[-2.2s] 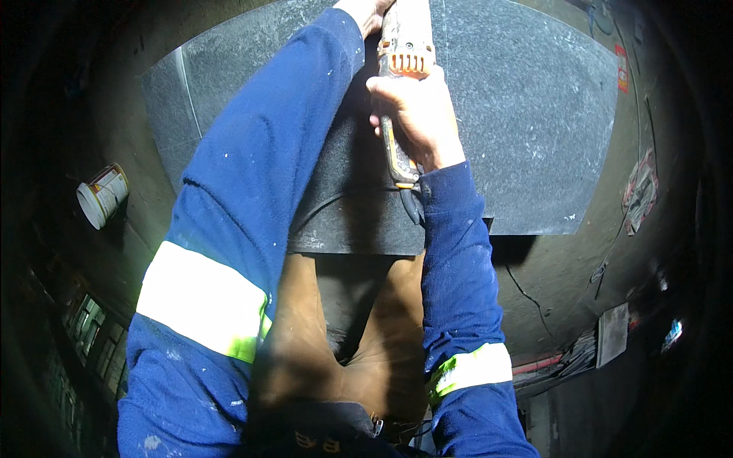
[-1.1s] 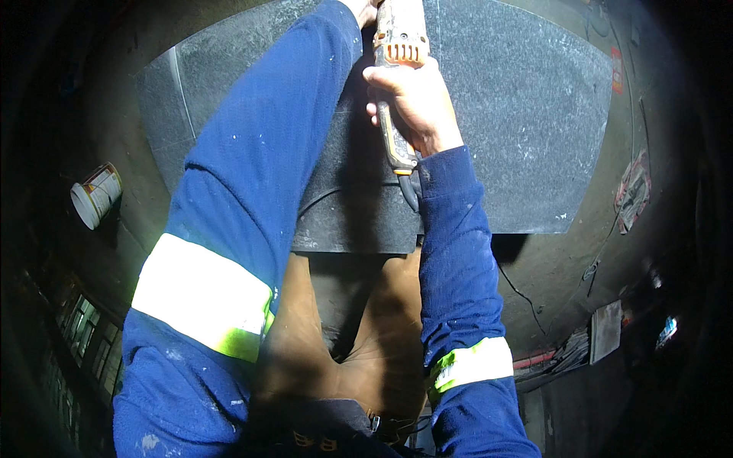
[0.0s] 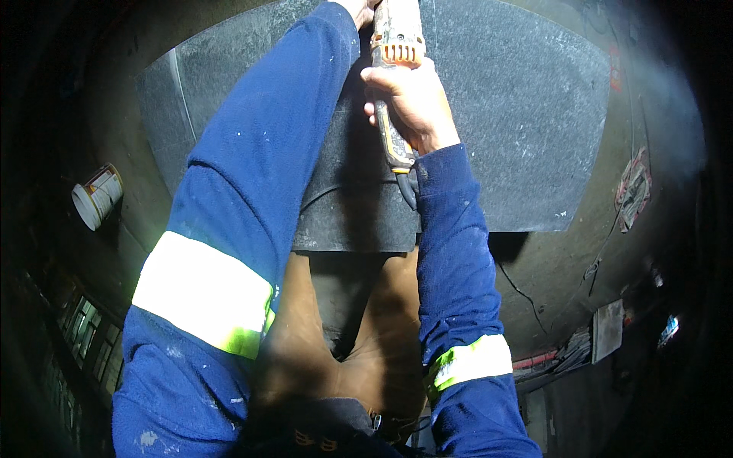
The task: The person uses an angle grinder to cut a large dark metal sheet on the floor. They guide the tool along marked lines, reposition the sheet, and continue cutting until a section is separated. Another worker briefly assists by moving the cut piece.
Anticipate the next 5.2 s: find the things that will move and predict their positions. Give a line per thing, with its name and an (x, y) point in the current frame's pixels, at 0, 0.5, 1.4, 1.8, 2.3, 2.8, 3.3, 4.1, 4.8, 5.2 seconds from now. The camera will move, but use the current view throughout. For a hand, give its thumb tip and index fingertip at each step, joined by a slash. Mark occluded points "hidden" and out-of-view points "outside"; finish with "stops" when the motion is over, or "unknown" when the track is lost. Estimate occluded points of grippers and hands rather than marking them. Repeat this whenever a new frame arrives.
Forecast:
dusty orange and white angle grinder: (399, 42) (401, 70) (402, 79) (405, 66) (403, 60) (405, 91) (402, 67) (402, 66) (407, 90) (407, 84)
left hand: outside outside outside outside outside outside/(416, 7) outside outside outside outside/(416, 9)
right hand: (364, 72)/(384, 66) (369, 96)/(382, 91) (369, 108)/(386, 98) (371, 95)/(389, 86) (368, 91)/(378, 86) (371, 120)/(386, 109) (369, 100)/(386, 88) (370, 97)/(383, 90) (374, 120)/(390, 110) (373, 119)/(394, 107)

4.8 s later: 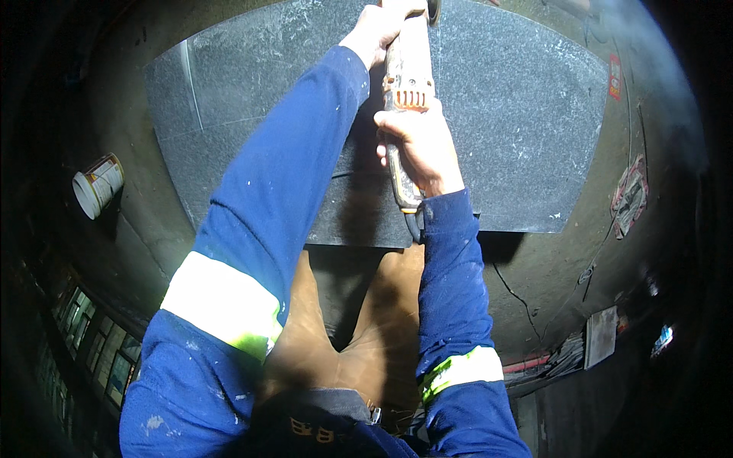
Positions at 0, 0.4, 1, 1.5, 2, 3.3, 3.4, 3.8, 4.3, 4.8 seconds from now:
dusty orange and white angle grinder: (409, 88) (410, 83) (410, 79) (409, 107) (410, 81) (407, 102) (409, 112) (408, 100) (411, 113) (409, 104)
left hand: (419, 2)/outside (417, 2)/(421, 12) (420, 3)/(424, 1) (418, 16)/(425, 16) (421, 1)/(424, 1) (417, 13)/(422, 6) (424, 25)/(427, 20) (417, 11)/(421, 4) (421, 30)/(421, 25) (420, 20)/(419, 26)
right hand: (377, 115)/(392, 107) (376, 114)/(397, 104) (380, 108)/(389, 100) (378, 134)/(385, 125) (378, 112)/(393, 102) (376, 133)/(388, 122) (378, 143)/(391, 132) (376, 130)/(388, 120) (379, 143)/(394, 128) (379, 133)/(389, 126)

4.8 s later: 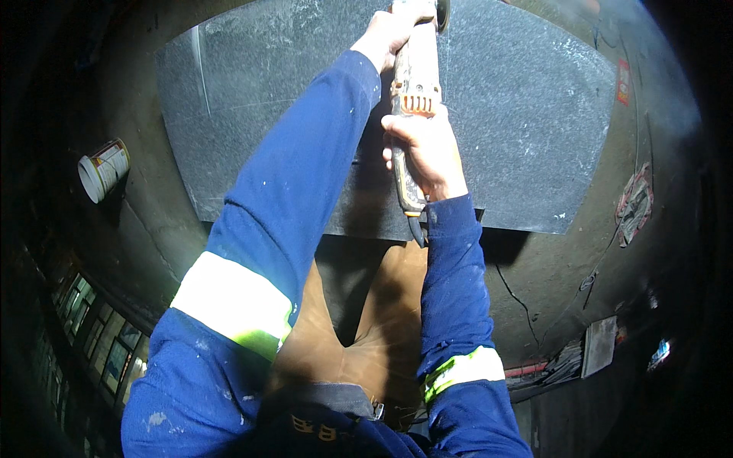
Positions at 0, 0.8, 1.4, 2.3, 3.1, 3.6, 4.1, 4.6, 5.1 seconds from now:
dusty orange and white angle grinder: (416, 94) (418, 114) (418, 100) (415, 90) (414, 105) (415, 122) (417, 117) (420, 120) (416, 131)
left hand: (429, 13)/(429, 19) (435, 29)/(433, 39) (430, 18)/(434, 17) (427, 13)/(432, 10) (424, 19)/(431, 12) (432, 37)/(431, 46) (431, 29)/(431, 34) (435, 33)/(434, 38) (432, 47)/(428, 54)
right hand: (385, 120)/(396, 114) (386, 140)/(409, 127) (387, 129)/(411, 114) (384, 119)/(413, 109) (384, 132)/(405, 119) (385, 149)/(409, 133) (386, 144)/(409, 128) (389, 149)/(411, 132) (385, 159)/(411, 142)

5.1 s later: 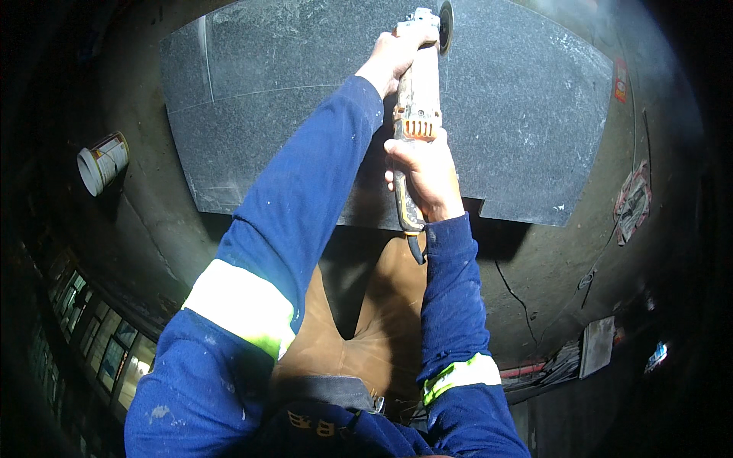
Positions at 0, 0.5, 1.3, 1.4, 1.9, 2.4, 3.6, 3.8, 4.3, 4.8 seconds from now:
dusty orange and white angle grinder: (418, 119) (420, 100) (420, 105) (410, 96) (417, 133) (418, 104) (419, 118) (417, 136) (419, 119) (417, 142)
left hand: (434, 38)/(430, 46) (436, 26)/(432, 34) (436, 27)/(431, 30) (419, 13)/(425, 6) (435, 46)/(430, 55) (434, 31)/(429, 39) (435, 41)/(426, 49) (432, 50)/(429, 59) (432, 36)/(428, 47) (434, 55)/(430, 64)
right hand: (388, 144)/(412, 130) (390, 126)/(413, 113) (391, 130)/(407, 117) (381, 124)/(399, 110) (388, 156)/(410, 142) (387, 132)/(407, 121) (389, 145)/(401, 135) (387, 162)/(407, 148) (389, 145)/(406, 132) (390, 167)/(408, 151)

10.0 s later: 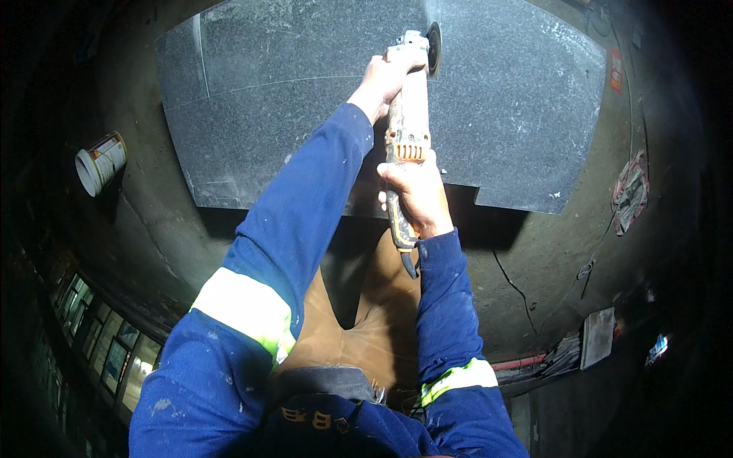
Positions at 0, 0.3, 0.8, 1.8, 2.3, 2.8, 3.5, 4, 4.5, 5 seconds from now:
dusty orange and white angle grinder: (408, 143) (408, 130) (409, 157) (408, 157) (410, 139) (409, 157) (409, 159) (409, 147) (409, 156) (406, 108)
left hand: (421, 59)/(417, 66) (421, 50)/(417, 58) (423, 70)/(421, 77) (419, 70)/(418, 77) (422, 58)/(420, 66) (422, 71)/(420, 79) (420, 73)/(417, 80) (423, 64)/(419, 71) (421, 71)/(419, 79) (414, 17)/(420, 31)
right hand: (381, 167)/(402, 151) (382, 156)/(404, 141) (381, 180)/(402, 163) (381, 182)/(402, 165) (382, 165)/(404, 149) (382, 182)/(402, 164) (382, 184)/(402, 167) (382, 173)/(403, 156) (382, 182)/(403, 165) (375, 155)/(409, 126)

